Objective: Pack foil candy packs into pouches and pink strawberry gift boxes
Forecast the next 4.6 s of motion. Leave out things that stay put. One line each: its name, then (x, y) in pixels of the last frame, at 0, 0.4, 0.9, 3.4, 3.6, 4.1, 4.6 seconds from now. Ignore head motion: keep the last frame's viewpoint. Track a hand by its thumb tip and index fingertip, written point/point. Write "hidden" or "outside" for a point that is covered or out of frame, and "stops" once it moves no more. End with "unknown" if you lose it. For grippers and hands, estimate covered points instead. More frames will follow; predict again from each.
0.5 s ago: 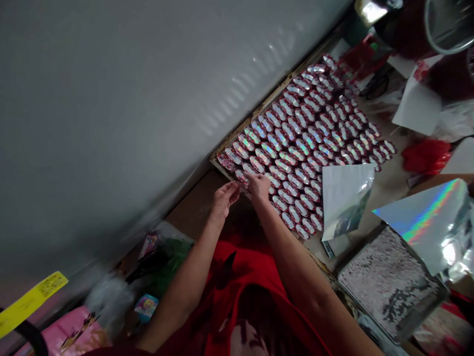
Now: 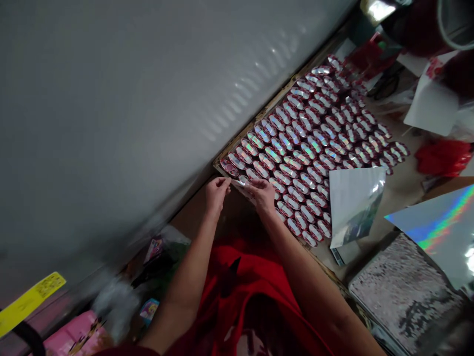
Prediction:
holographic foil pouch: (355, 204) (355, 204) (355, 204) (452, 225) (459, 237) stops
foil candy pack: (239, 184) (229, 170) (229, 170) hidden hidden hidden hidden
left hand: (230, 177)/(229, 181) (222, 161)/(223, 164) (222, 162)/(224, 164) (462, 236)/(432, 229) (450, 219)/(417, 211) (466, 99)/(468, 95) outside
right hand: (244, 184)/(252, 182) (236, 169)/(242, 171) (235, 171)/(241, 171) (447, 244)/(468, 232) outside outside outside/(467, 171)

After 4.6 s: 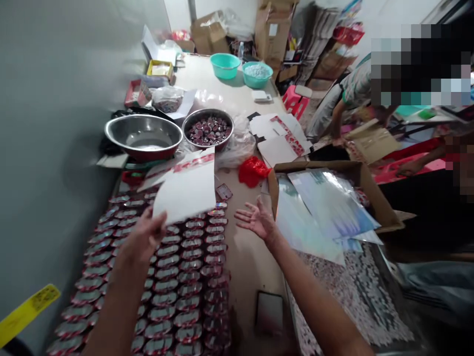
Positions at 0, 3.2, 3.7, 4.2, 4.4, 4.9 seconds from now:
pink strawberry gift box: (185, 186) hidden outside outside outside outside
left hand: (171, 215)/(163, 208) outside unknown
right hand: (256, 196)/(245, 204) outside outside outside/(204, 338) outside/(195, 338) outside

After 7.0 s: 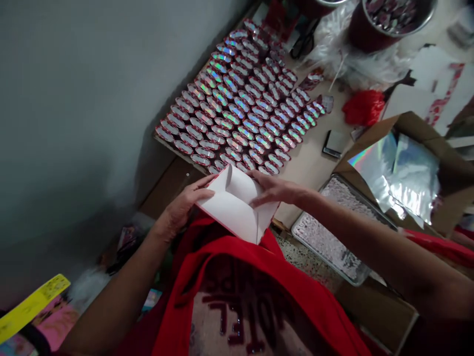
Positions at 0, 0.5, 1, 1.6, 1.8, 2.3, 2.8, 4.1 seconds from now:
pink strawberry gift box: (237, 204) (234, 218) (273, 152) (317, 168) stops
bunch of foil candy packs: hidden hidden hidden (251, 188) (251, 188) (247, 187) (320, 176) (314, 164)
left hand: (216, 192)/(219, 177) (210, 212)/(219, 187) (224, 186)/(272, 9) (244, 193)/(252, 178) (234, 186)/(242, 175) (232, 181)/(243, 177) (234, 180)/(246, 179) (311, 165)/(324, 157)
right hand: (249, 206)/(241, 181) (250, 225)/(239, 197) (324, 262)/(308, 236) (300, 194)/(300, 180) (272, 205)/(274, 191) (242, 193)/(248, 179) (318, 179)/(327, 165) (318, 171)/(316, 168)

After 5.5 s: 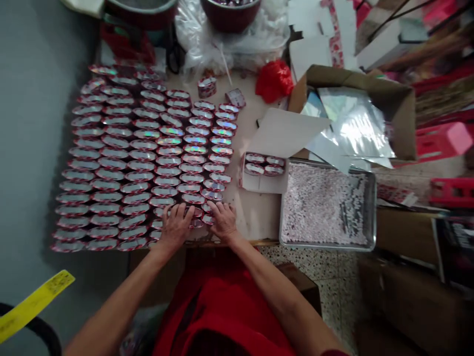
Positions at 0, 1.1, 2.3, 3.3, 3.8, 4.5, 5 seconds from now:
pink strawberry gift box: (267, 163) (267, 163) (266, 165) (264, 164) (262, 167) (263, 178) (263, 173)
bunch of foil candy packs: (200, 215) (268, 181) (266, 181) (266, 181) (266, 181) hidden hidden
left hand: (190, 221)/(197, 209) (255, 187)/(264, 172) (260, 172)/(249, 157) (255, 165)/(249, 153) (247, 168)/(247, 155) (247, 162)/(254, 158) (244, 181)/(252, 171)
right hand: (211, 221)/(208, 203) (275, 184)/(276, 173) (286, 175)/(288, 164) (276, 175)/(284, 160) (284, 171)/(287, 158) (285, 177)/(280, 169) (264, 188)/(258, 169)

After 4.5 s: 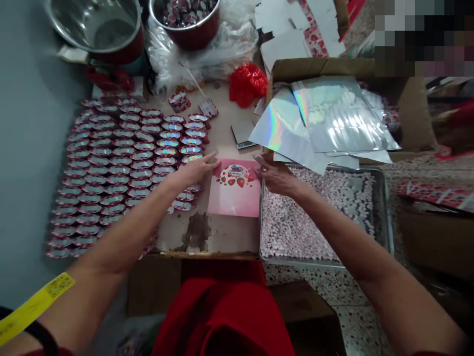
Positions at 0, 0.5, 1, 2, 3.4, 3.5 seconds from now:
left hand: (212, 171)/(220, 165) (205, 190)/(213, 180) (253, 211)/(253, 202) (221, 195)/(216, 186) stops
right hand: (255, 183)/(251, 174) (236, 197)/(228, 177) unknown

